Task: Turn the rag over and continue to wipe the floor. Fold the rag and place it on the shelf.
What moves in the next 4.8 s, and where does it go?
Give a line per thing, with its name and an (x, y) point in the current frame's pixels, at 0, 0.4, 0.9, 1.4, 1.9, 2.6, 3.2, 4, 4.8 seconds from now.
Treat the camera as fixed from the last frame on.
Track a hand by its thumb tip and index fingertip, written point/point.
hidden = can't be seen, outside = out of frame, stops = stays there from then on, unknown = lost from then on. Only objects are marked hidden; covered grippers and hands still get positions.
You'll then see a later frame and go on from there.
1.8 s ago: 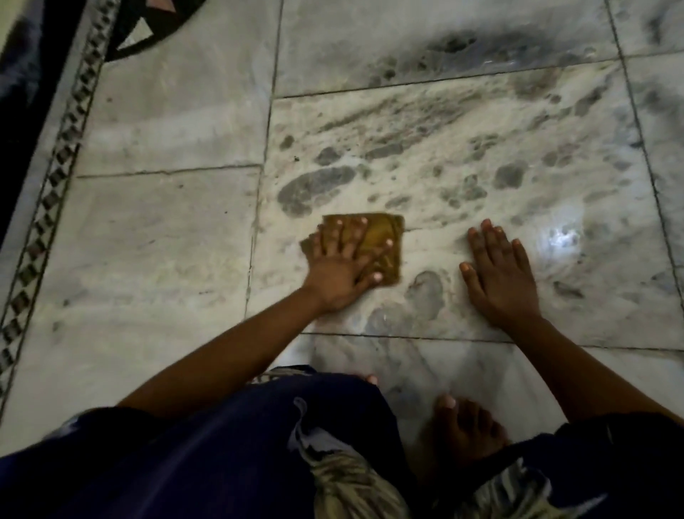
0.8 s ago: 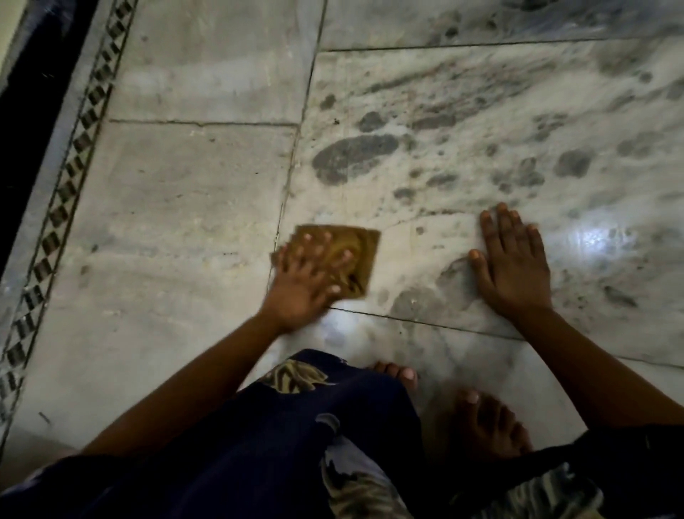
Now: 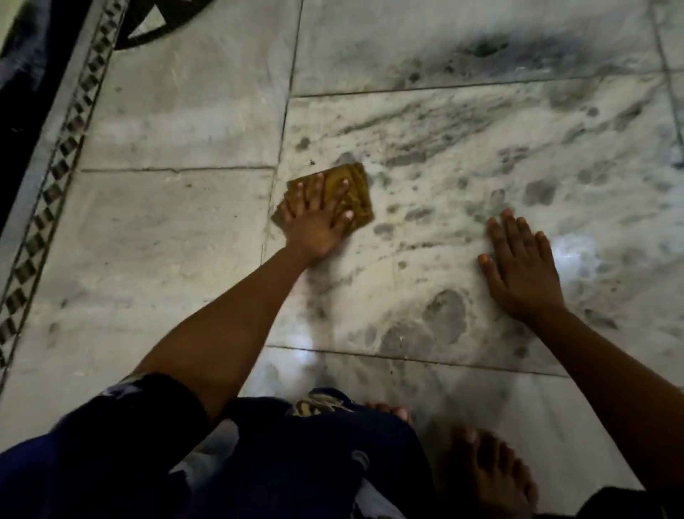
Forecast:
mustard patterned rag: (326, 201) (363, 245) (399, 119) (350, 173) (370, 242) (393, 214) (418, 36) hidden hidden
left hand: (351, 211)/(341, 180) (377, 271)/(384, 238) (435, 136)/(421, 102) (378, 190)/(372, 162) (396, 264)/(398, 230) (374, 177)/(396, 190) outside/(424, 16) unknown
right hand: (483, 255)/(494, 220) (483, 255)/(493, 222) (486, 254)/(493, 219) (484, 256)/(493, 222) (482, 255)/(492, 223) (493, 198)/(501, 167) outside unknown

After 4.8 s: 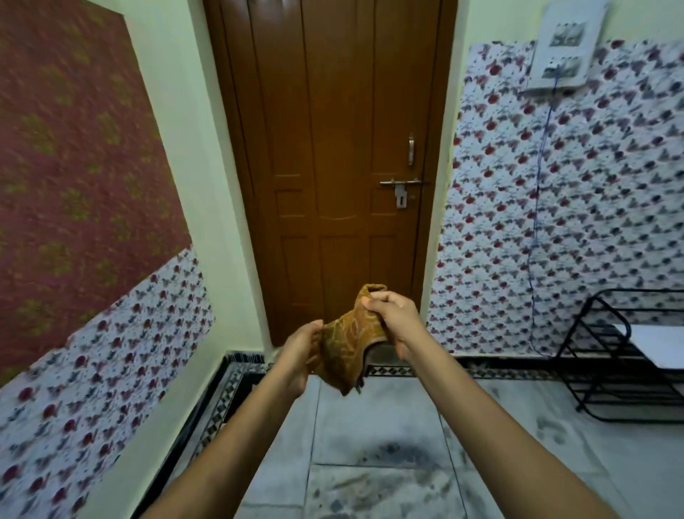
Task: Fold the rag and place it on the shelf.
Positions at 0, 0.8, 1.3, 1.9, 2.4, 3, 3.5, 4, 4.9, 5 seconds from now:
mustard patterned rag: (348, 340) (387, 361) (385, 354) (388, 363) (393, 356) (406, 357) (404, 359) (410, 352) (372, 313) (374, 310)
left hand: (323, 322)/(331, 325) (367, 330)/(377, 315) (326, 307)/(342, 309) (361, 284)/(384, 291) (319, 300)/(321, 287) (371, 316)/(397, 294) (395, 306)/(408, 299) (392, 311)/(360, 321) (355, 234)/(362, 240) (347, 235)/(355, 240)
right hand: (362, 300)/(362, 299) (386, 339)/(383, 311) (453, 314)/(438, 319) (413, 300)/(404, 295) (411, 348)/(409, 351) (401, 309)/(403, 296) (401, 306)/(398, 302) (415, 285)/(412, 286) (411, 331)/(414, 341) (420, 315)/(408, 325)

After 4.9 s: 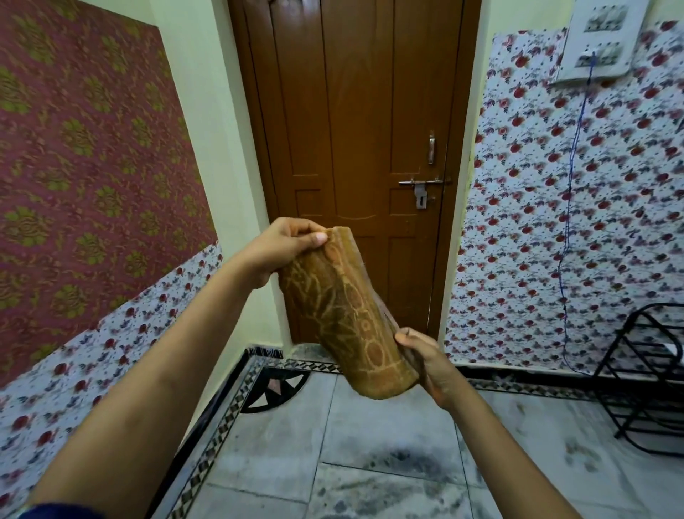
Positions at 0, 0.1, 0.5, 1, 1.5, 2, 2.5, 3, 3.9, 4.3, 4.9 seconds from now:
mustard patterned rag: (346, 314) (349, 310) (346, 295) (334, 336) (349, 355) (336, 351) (339, 385) (329, 432) (616, 408) outside outside
left hand: (328, 232)/(336, 238) (320, 233)/(329, 238) (352, 222)/(361, 221) (285, 292)/(290, 288) (322, 314)/(329, 302) (330, 322)/(334, 310) (317, 362)/(322, 370) (311, 415)/(313, 408) (592, 387)/(581, 379) (683, 366)/(671, 358) outside
right hand: (390, 335)/(393, 345) (401, 319)/(388, 328) (395, 342)/(347, 352) (400, 322)/(377, 325) (371, 325)/(362, 333) (383, 289)/(364, 311) (354, 359)/(350, 363) (343, 412)/(341, 420) (637, 394)/(633, 388) outside outside

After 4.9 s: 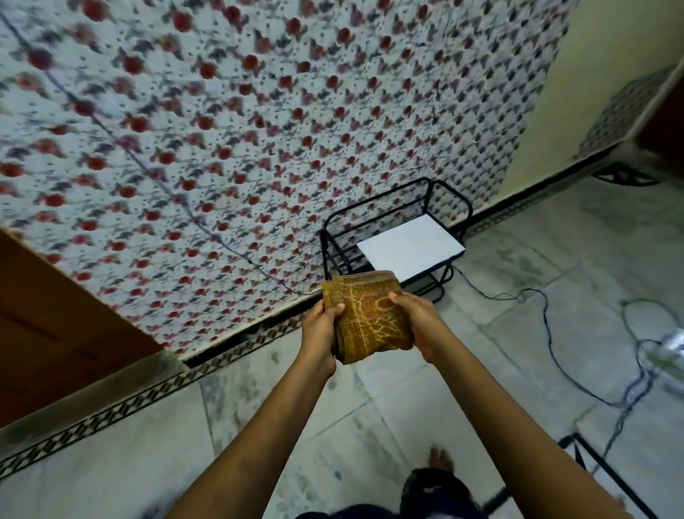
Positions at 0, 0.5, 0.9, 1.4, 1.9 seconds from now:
mustard patterned rag: (368, 317) (450, 233) (435, 216) (406, 228) (399, 241)
left hand: (344, 305)/(340, 293) (432, 227)/(431, 218) (420, 209)/(417, 206) (395, 228)/(394, 224) (391, 241)/(387, 242)
right hand: (386, 294)/(382, 295) (461, 217)/(455, 218) (442, 205)/(438, 207) (412, 221)/(410, 222) (403, 234)/(405, 235)

